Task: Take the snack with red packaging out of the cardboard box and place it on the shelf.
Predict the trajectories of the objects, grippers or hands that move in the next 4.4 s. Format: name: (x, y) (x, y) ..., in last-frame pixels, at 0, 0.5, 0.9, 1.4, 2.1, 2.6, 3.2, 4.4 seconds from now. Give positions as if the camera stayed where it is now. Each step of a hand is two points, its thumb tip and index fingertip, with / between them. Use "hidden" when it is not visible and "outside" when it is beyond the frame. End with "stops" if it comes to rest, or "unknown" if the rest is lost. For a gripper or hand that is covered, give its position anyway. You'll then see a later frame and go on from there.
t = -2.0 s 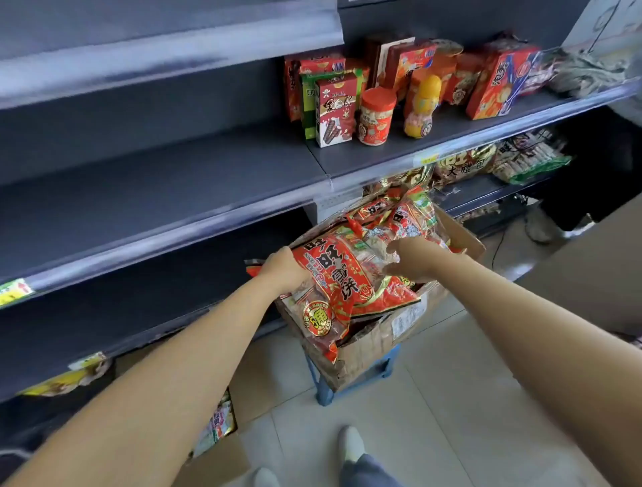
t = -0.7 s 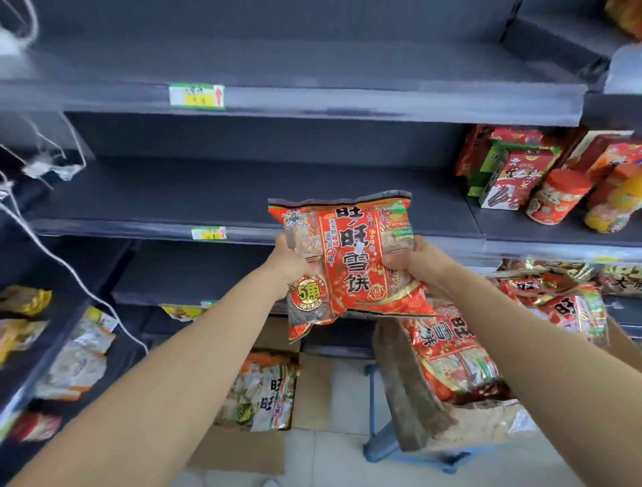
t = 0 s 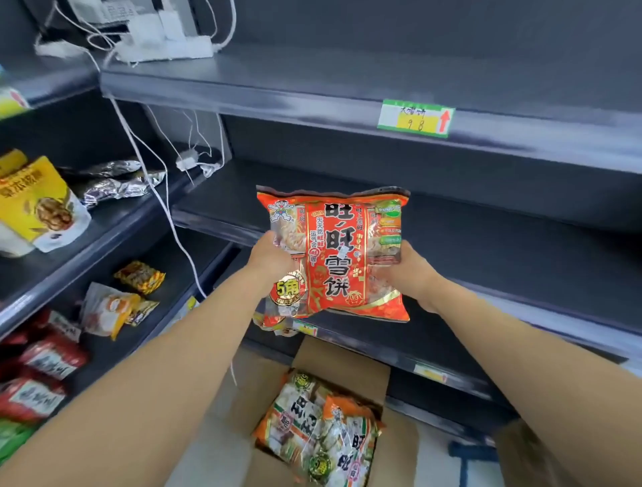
red rice cracker bag: (336, 256) (284, 194) (283, 159) (283, 151) (281, 150) (299, 152) stops
left hand: (296, 267)/(288, 239) (258, 196)/(255, 173) (257, 165)/(262, 145) (260, 163)/(265, 141) (264, 167)/(274, 157) (363, 227)/(379, 227) outside outside
right hand: (362, 264)/(376, 248) (319, 203)/(322, 196) (321, 179)/(321, 170) (310, 175)/(317, 158) (313, 180)/(321, 163) (396, 249)/(401, 236) outside outside

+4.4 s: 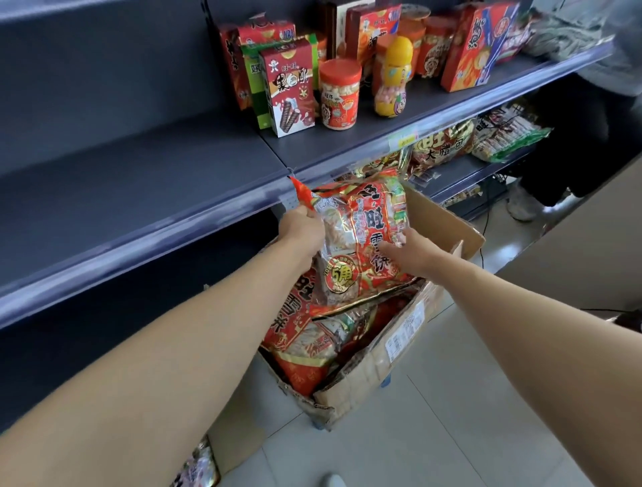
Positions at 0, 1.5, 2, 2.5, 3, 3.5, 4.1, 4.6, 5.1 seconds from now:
red rice cracker bag: (359, 239) outside outside outside outside stops
red rice cracker bag: (311, 336) (311, 336) (311, 336) (311, 336) (311, 336) (311, 336) (300, 310) (303, 298) (155, 241)
left hand: (313, 222)/(321, 223) outside outside outside outside (286, 286)/(291, 276) (297, 289)/(279, 281) (289, 290)/(285, 284) (166, 240)/(144, 222)
right hand: (376, 240)/(402, 228) outside outside outside (63, 271)/(77, 255) (367, 292)/(369, 284) (332, 315)/(347, 310) (315, 294)/(332, 296) (206, 231)/(227, 227)

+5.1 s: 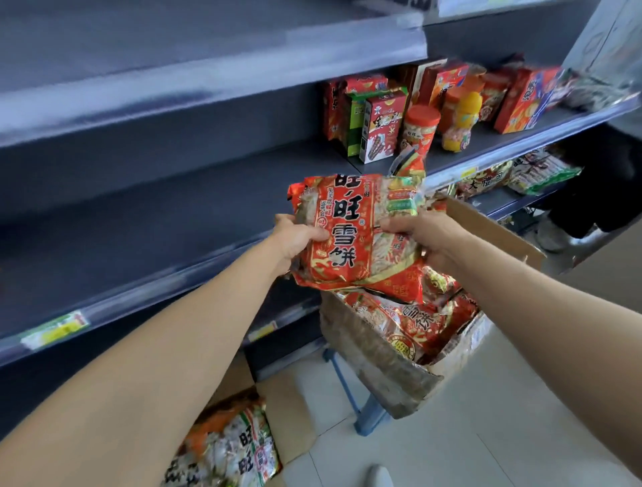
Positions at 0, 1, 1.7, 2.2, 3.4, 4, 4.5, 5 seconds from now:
red rice cracker bag: (356, 231) (38, 208) (27, 186) (20, 193) stops
red rice cracker bag: hidden hidden hidden hidden (427, 257) (411, 265) (427, 257) (340, 201)
left hand: (332, 235)/(304, 222) (4, 237)/outside (7, 211)/outside (55, 238)/(61, 222) (428, 268)/(413, 261) (427, 266)/(400, 253) (435, 256)/(398, 238) (334, 212)/(317, 193)
right hand: (379, 228)/(386, 227) (79, 206)/(91, 177) (79, 190)/(67, 160) (120, 230)/(117, 217) (473, 270)/(472, 269) (467, 250)/(473, 252) (486, 243)/(487, 243) (398, 197)/(414, 193)

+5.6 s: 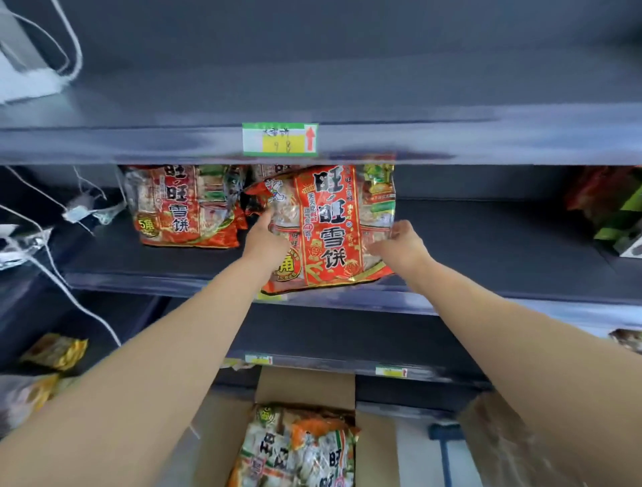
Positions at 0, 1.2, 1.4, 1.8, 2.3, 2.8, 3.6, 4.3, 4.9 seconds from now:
red rice cracker bag: (326, 226) (297, 219) stops
red rice cracker bag: outside outside outside outside outside (629, 480) outside (507, 264) (406, 210)
left hand: (282, 243)/(269, 204) (250, 220)/(238, 195) (269, 221)/(267, 203) (418, 277)/(431, 262) outside (609, 478)/(565, 459) outside (479, 283)/(460, 235) (378, 223)/(363, 183)
right hand: (366, 239)/(384, 227) (321, 229)/(326, 224) (332, 230)/(335, 219) (478, 291)/(473, 276) outside outside outside (592, 279)/(576, 271) (448, 222)/(450, 205)

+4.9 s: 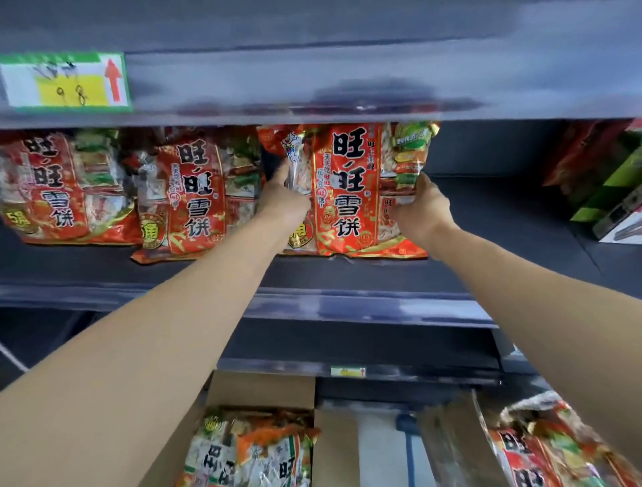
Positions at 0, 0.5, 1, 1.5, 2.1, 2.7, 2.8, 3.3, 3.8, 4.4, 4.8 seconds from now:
red rice cracker bag: (348, 191) (341, 141) (345, 150) (333, 156) stops
red rice cracker bag: outside outside outside outside outside outside outside outside outside outside (401, 202)
left hand: (303, 210)/(284, 157) (306, 164)/(299, 136) (304, 178)/(289, 150) (471, 273)/(490, 254) outside outside/(582, 464) outside/(567, 439) (628, 479)/(601, 432) outside (607, 295)/(527, 262) (363, 210)/(316, 175)
right hand: (392, 207)/(396, 184) (377, 171)/(383, 140) (379, 192)/(389, 157) (551, 279)/(538, 253) outside outside outside outside outside outside (460, 210)/(457, 187)

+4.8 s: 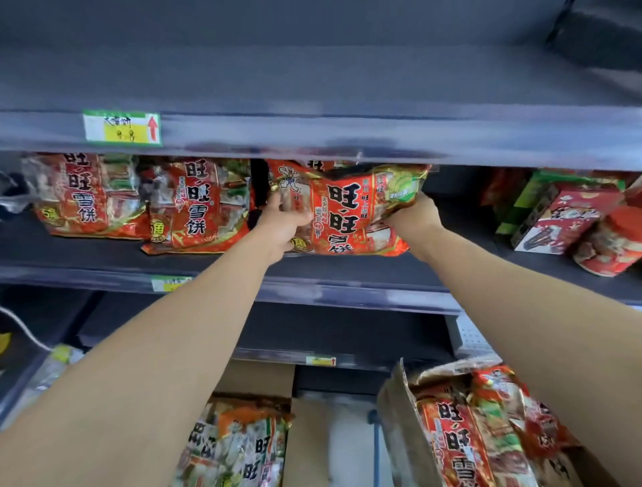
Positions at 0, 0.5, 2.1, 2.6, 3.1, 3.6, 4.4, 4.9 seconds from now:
red rice cracker bag: (346, 211) (309, 199) (342, 230) stops
red rice cracker bag: (466, 442) (466, 442) (468, 462) (452, 458) (515, 438) (570, 376) (443, 220) (431, 197)
left hand: (317, 216)/(288, 189) (284, 194)/(271, 173) unknown
right hand: (387, 218)/(387, 202) (337, 200)/(343, 195) (536, 448)/(535, 445) (496, 454)/(501, 438) (594, 444)/(581, 424) outside (508, 223)/(511, 222) (480, 189)/(483, 191)

